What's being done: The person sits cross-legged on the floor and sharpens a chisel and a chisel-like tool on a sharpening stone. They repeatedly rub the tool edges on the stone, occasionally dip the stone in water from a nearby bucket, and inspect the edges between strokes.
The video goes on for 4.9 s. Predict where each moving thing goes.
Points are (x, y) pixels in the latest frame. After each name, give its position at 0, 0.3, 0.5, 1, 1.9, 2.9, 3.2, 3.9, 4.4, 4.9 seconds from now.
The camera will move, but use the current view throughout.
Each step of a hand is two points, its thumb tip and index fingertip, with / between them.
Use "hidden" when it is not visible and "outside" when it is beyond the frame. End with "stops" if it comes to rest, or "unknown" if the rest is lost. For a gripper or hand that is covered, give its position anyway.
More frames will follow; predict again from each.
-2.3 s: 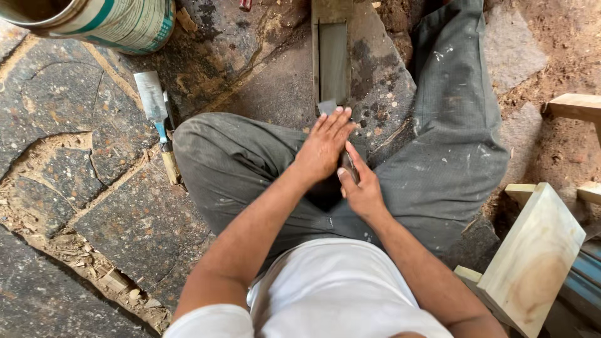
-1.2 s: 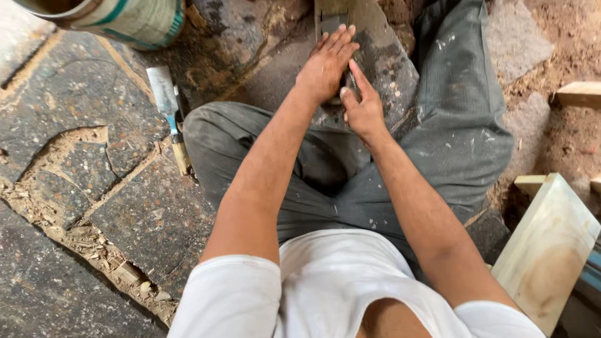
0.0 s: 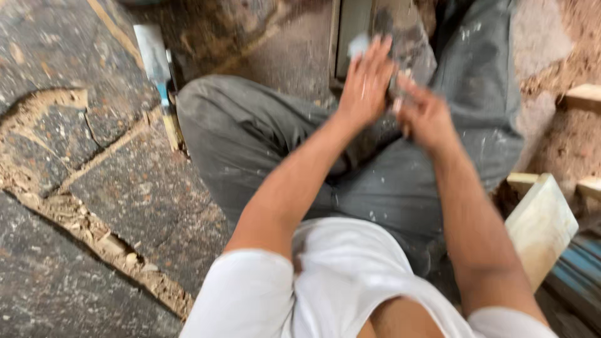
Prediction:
wide chisel with dark brown handle: (388, 83) (384, 111) (397, 56) (408, 39) (413, 54) (395, 92) (426, 28) (422, 76) (438, 41) (442, 31)
left hand: (382, 81)/(389, 66) (385, 96)/(389, 82) (390, 71)/(396, 54) (408, 67)/(409, 41) (404, 70)/(411, 47) (395, 97)/(398, 69) (422, 47)/(432, 16) (429, 91)/(424, 54) (435, 67)/(440, 31) (433, 63)/(440, 22)
right hand: (393, 111)/(394, 84) (395, 127)/(392, 99) (406, 93)/(406, 64) (422, 76)/(424, 48) (432, 85)/(435, 65) (421, 103)/(422, 82) (447, 55)/(448, 37) (449, 94)/(449, 71) (469, 68)/(468, 47) (471, 61)/(470, 41)

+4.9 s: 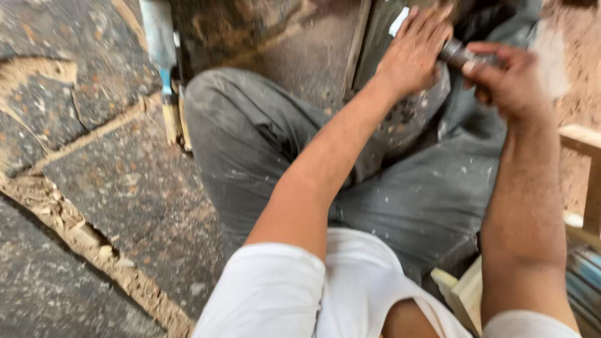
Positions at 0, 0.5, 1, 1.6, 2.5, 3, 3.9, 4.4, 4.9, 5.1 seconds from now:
wide chisel with dark brown handle: (444, 49) (431, 62) (415, 86) (428, 90) (436, 50) (417, 50) (396, 62) (398, 28) (389, 43) (378, 93)
left hand: (431, 78)/(444, 40) (425, 94)/(434, 48) (417, 100)/(420, 57) (431, 110)/(439, 60) (421, 70)/(441, 28) (400, 86)/(403, 36) (391, 96)/(387, 49) (389, 81)/(385, 27) (382, 92)/(379, 37) (378, 112)/(372, 61)
right hand: (470, 81)/(470, 63) (456, 89)/(458, 71) (441, 99)/(441, 82) (454, 106)/(451, 87) (456, 78)/(454, 49) (460, 56)/(436, 33) (409, 80)/(395, 59) (398, 74)/(393, 46) (399, 70)/(385, 44) (385, 110)/(374, 82)

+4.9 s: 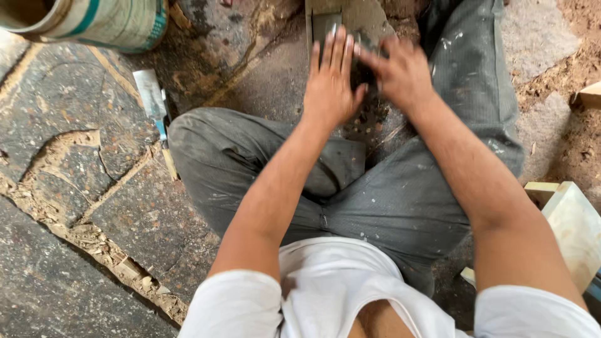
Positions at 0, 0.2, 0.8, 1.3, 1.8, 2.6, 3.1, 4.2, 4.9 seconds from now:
wide chisel with dark brown handle: (361, 52) (361, 99) (357, 128) (358, 158) (365, 151) (356, 152) (355, 152) (349, 154) (346, 161)
left hand: (365, 97)/(348, 49) (366, 117)/(347, 72) (334, 122)/(336, 112) (337, 150)/(339, 138) (350, 180)/(343, 128) (340, 163)/(340, 123) (340, 165)/(336, 123) (338, 166)/(327, 124) (333, 135)/(333, 115)
right hand: (379, 72)/(356, 53) (375, 113)/(353, 90) (376, 151)/(358, 124) (372, 178)/(359, 155) (372, 158)/(366, 150) (362, 159)/(359, 153) (358, 164)/(357, 153) (355, 169)/(352, 151) (351, 181)/(353, 143)

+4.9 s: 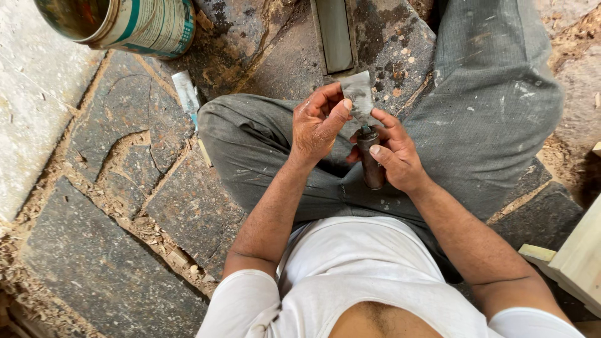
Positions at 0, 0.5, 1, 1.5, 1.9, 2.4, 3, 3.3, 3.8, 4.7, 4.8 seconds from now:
wide chisel with dark brown handle: (364, 129) (370, 129) (354, 122) (354, 120) (366, 139) (349, 132) (354, 141) (354, 139) (355, 139) (356, 171) (357, 173)
left hand: (347, 103)/(347, 84) (349, 88)/(352, 81) (330, 100)/(335, 89) (328, 96)/(327, 89) (366, 124)/(378, 101) (382, 137)/(381, 90) (383, 135)/(397, 103) (383, 135)/(397, 101) (398, 153)/(394, 98) (380, 169)/(389, 175) (380, 170)/(389, 175)
right hand: (372, 149)/(371, 111) (380, 148)/(382, 112) (367, 147)/(361, 119) (361, 144)/(356, 114) (383, 147)/(369, 124) (411, 159)/(390, 120) (420, 142)/(397, 141) (417, 147)/(396, 138) (405, 170)/(394, 135) (388, 130)/(385, 141) (400, 119)/(386, 135)

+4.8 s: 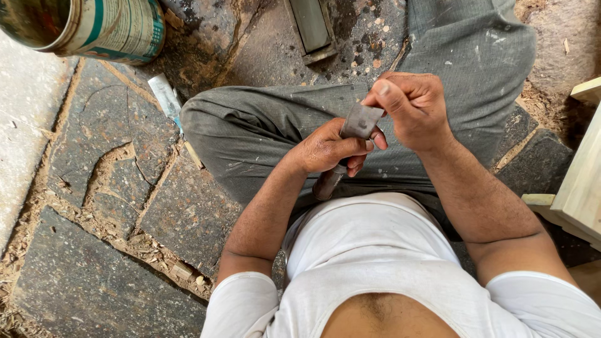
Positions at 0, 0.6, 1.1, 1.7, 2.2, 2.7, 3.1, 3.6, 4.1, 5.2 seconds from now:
wide chisel with dark brown handle: (347, 150) (345, 148) (372, 60) (392, 14) (395, 12) (396, 15) (350, 68) (344, 58) (359, 16) (390, 24)
grey rectangular sharpening stone: (311, 17) (311, 17) (311, 17) (296, 11) (298, 16) (301, 5) (302, 26) stops
left hand: (369, 144)/(379, 148) (367, 135)/(374, 139) (370, 34)/(383, 19) (320, 45)/(295, 22) (318, 44)/(275, 27) (325, 32)/(296, 15) (332, 77)/(340, 41) (355, 79)/(362, 53) (361, 35)/(365, 5) (396, 47)/(376, 8)
right hand: (380, 87)/(370, 107) (366, 112)/(362, 98) (374, 109)/(377, 87) (389, 57)/(394, 39) (390, 53)/(395, 37) (392, 53)/(397, 34) (358, 97)/(364, 62) (351, 90)/(357, 62) (379, 48)/(382, 26) (407, 23)/(408, 13)

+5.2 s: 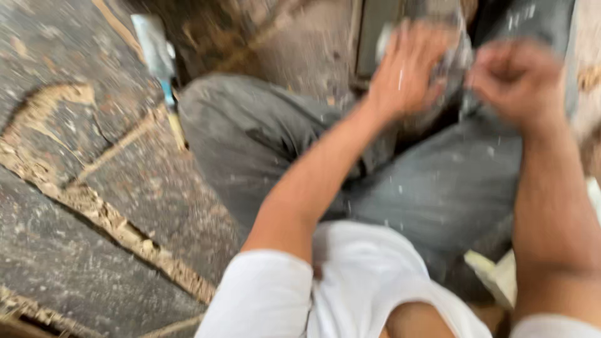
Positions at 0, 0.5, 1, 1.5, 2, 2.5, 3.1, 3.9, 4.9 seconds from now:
wide chisel with dark brown handle: (451, 58) (456, 17) (454, 22) (448, 43) (444, 73) (453, 40) (470, 5) (466, 2) (447, 43)
left hand: (442, 81)/(446, 33) (453, 60)/(454, 17) (450, 65)/(455, 7) (447, 77)/(449, 23) (447, 86)/(446, 34) (451, 77)/(455, 21) (462, 66)/(474, 3) (463, 36)/(458, 3) (443, 70)/(448, 7)
right hand: (470, 69)/(478, 59) (483, 48)/(495, 33) (490, 52)/(506, 37) (477, 61)/(488, 49) (483, 74)/(492, 59) (485, 66)/(493, 51) (504, 36)/(518, 23) (496, 35)/(511, 14) (477, 56)/(486, 39)

